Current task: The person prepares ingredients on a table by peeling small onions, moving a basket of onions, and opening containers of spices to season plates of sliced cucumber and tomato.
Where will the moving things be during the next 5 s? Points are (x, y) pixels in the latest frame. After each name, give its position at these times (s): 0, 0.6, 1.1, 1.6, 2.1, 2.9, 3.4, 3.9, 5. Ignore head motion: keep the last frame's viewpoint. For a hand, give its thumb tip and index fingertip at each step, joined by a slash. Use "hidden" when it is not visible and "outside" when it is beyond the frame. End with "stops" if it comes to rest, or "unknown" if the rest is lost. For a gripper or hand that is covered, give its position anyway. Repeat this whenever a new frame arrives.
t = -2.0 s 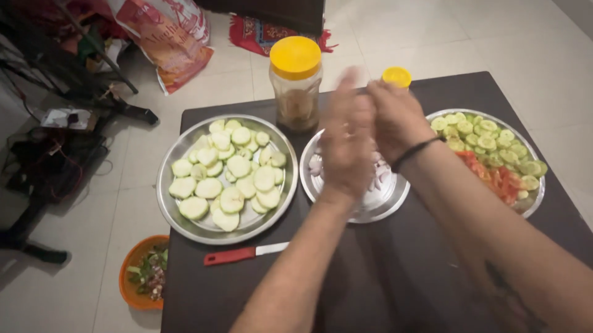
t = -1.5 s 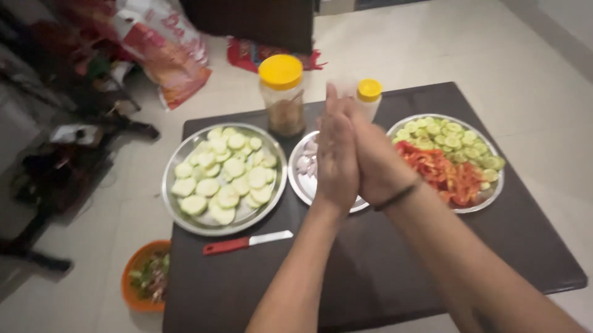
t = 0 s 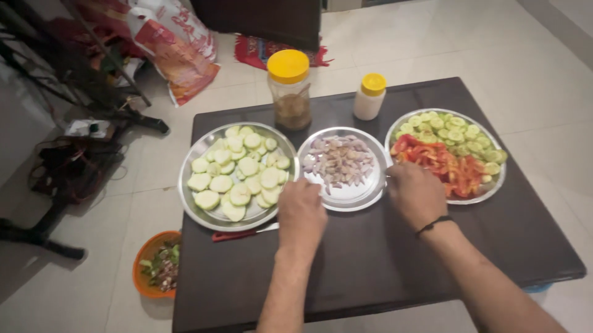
large spice jar with yellow lid: (290, 91) (290, 91) (290, 91) (290, 91) (287, 87) (317, 85) stops
small white jar with yellow lid: (370, 97) (370, 97) (370, 97) (347, 89) (353, 94) stops
red-handled knife: (254, 232) (254, 232) (254, 232) (254, 232) (254, 232) (254, 232) (269, 253) (288, 239) (293, 206)
left hand: (315, 199)/(318, 191) (364, 207)/(367, 207) (358, 170)/(350, 148) (310, 148)/(299, 136) (285, 153)/(278, 143) (263, 161)/(261, 157) (239, 216)/(234, 211) (264, 246)/(256, 234) (276, 229)/(277, 230)
right hand: (390, 183)/(387, 176) (426, 202)/(425, 204) (379, 133)/(397, 100) (355, 105)/(356, 69) (282, 97)/(285, 53) (288, 226)/(287, 224) (300, 252)/(290, 243) (315, 224)/(315, 226) (294, 223)/(286, 222)

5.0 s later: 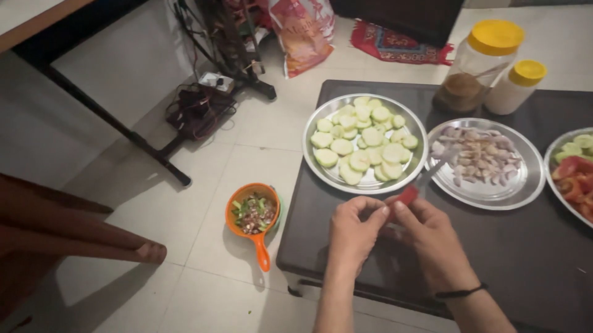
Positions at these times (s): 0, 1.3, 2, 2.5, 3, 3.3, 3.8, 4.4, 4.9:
red-handled knife: (416, 188) (434, 218) (471, 222) stops
left hand: (384, 208)/(383, 209) (389, 213)/(378, 193) (386, 216)/(372, 194) (398, 217)/(383, 190) (474, 231)/(449, 196) (469, 223)/(449, 198) (482, 231)/(466, 204) (463, 222)/(445, 198) (460, 226)/(440, 197)
right hand: (401, 208)/(390, 206) (438, 225)/(442, 219) (457, 225)/(458, 204) (537, 222)/(543, 207) (549, 240)/(558, 229) (554, 245)/(571, 234) (552, 246)/(576, 235) (551, 244)/(577, 233) (493, 232)/(504, 211)

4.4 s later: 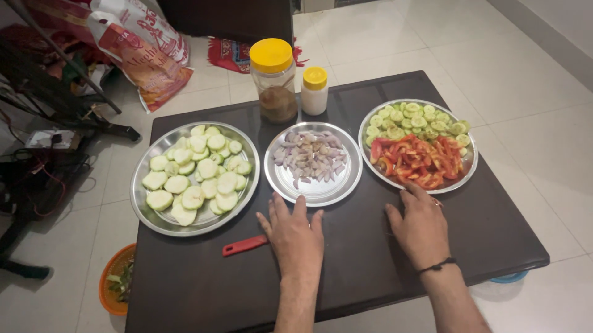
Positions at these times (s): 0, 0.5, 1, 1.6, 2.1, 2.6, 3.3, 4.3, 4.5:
left hand: (320, 213)/(301, 197) (319, 218)/(297, 196) (315, 202)/(312, 200) (282, 189)/(322, 165) (302, 191)/(325, 174) (274, 192)/(305, 167) (216, 211)/(252, 183) (210, 211)/(247, 180) (216, 214)/(253, 184)
right hand: (388, 206)/(402, 190) (345, 213)/(349, 191) (344, 194)/(336, 196) (320, 203)/(310, 173) (330, 203)/(322, 172) (368, 182)/(340, 171) (421, 176)/(374, 169) (410, 176)/(360, 166) (408, 178)/(359, 168)

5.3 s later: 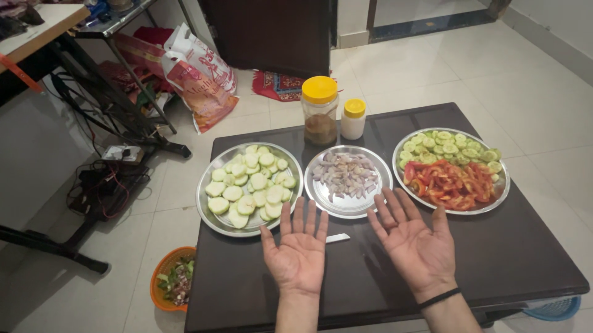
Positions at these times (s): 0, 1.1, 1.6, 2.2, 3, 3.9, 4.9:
right hand: (443, 202)/(395, 189) (444, 204)/(395, 190) (443, 203)/(393, 191) (441, 203)/(392, 191) (438, 204)/(390, 193) (436, 204)/(388, 194) (434, 206)/(384, 194)

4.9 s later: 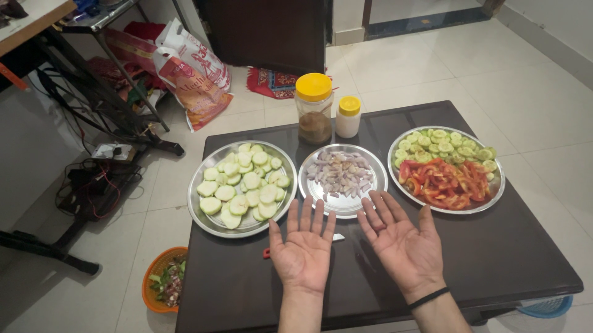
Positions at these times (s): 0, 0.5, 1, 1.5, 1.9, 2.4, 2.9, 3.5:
left hand: (269, 220)/(296, 199) (269, 221)/(296, 199) (270, 220)/(297, 199) (272, 219)/(297, 200) (276, 219)/(300, 202) (277, 220)/(299, 202) (244, 238)/(264, 216) (127, 286)/(149, 257)
right hand: (430, 203)/(381, 193) (430, 204)/(381, 193) (429, 203)/(381, 193) (426, 203)/(378, 194) (417, 202)/(371, 196) (400, 205)/(356, 199) (344, 211)/(304, 209) (209, 232)/(184, 240)

